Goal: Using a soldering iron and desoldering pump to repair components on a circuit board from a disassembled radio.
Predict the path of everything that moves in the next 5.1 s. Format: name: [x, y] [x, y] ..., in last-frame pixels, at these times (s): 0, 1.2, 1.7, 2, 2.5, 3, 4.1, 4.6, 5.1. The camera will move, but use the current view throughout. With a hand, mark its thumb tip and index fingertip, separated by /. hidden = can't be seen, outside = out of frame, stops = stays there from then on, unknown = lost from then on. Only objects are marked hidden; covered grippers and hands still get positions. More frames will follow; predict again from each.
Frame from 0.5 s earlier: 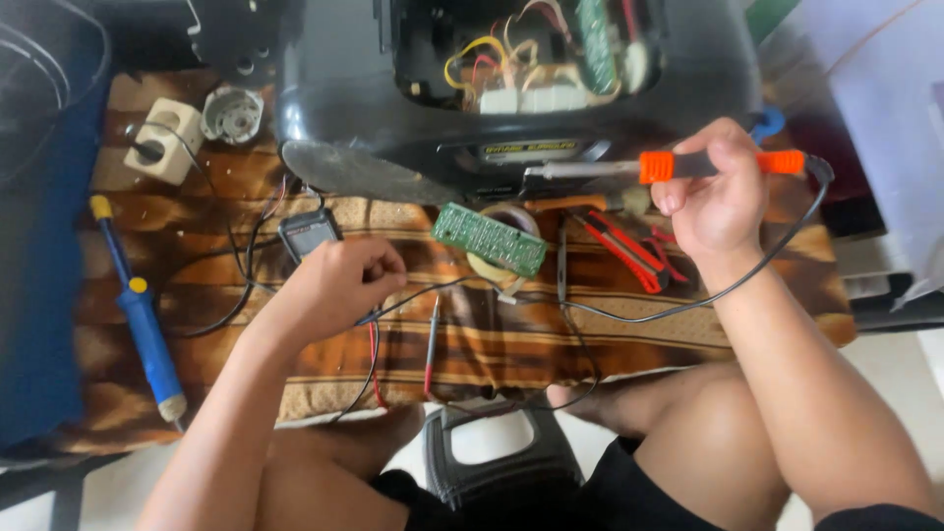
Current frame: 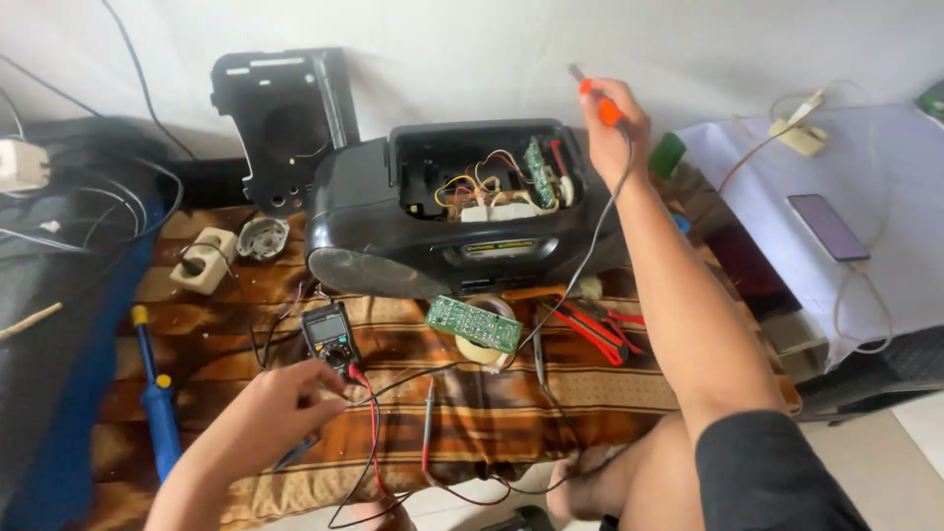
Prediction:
orange and black soldering iron: [599, 100] [646, 306] [648, 305] [659, 305] [669, 296] [686, 278] [568, 287] [567, 290] [559, 288]
blue spool of solder wire: hidden outside [272, 414] [280, 410] [280, 411] [277, 417] [394, 382] [428, 378] [427, 385]
left hand: [343, 403]/[343, 402] outside [274, 392]/[266, 396] [283, 383]/[270, 390] [274, 384]/[261, 394] [273, 396]/[265, 401] [395, 350]/[393, 346] [443, 355]/[440, 348] [442, 363]/[437, 359]
right hand: [588, 97]/[588, 88] [623, 348]/[639, 316] [616, 353]/[632, 312] [613, 345]/[643, 306] [620, 332]/[655, 298] [636, 319]/[673, 277] [589, 277]/[570, 278] [590, 280]/[571, 282] [581, 277]/[564, 279]

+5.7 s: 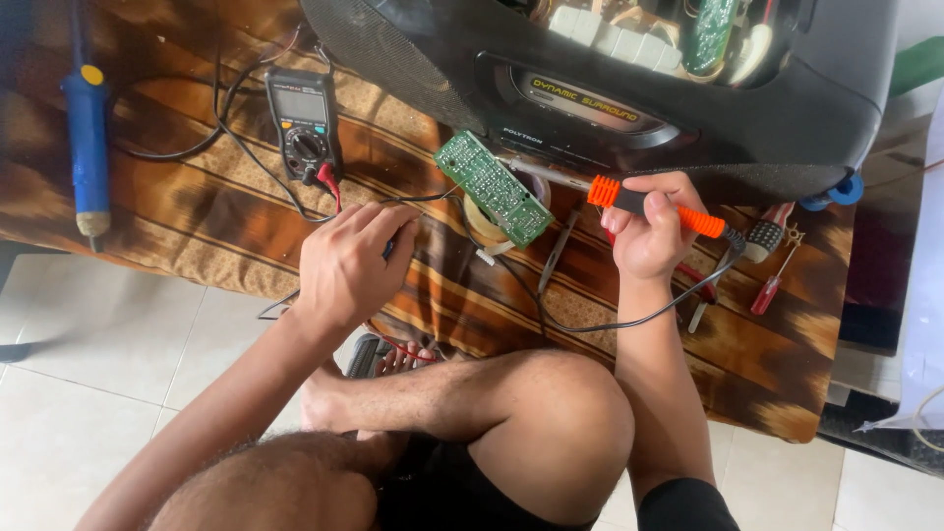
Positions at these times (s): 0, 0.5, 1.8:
right hand: [649, 196]/[623, 185] [651, 199]/[625, 193] [646, 209]/[623, 204]

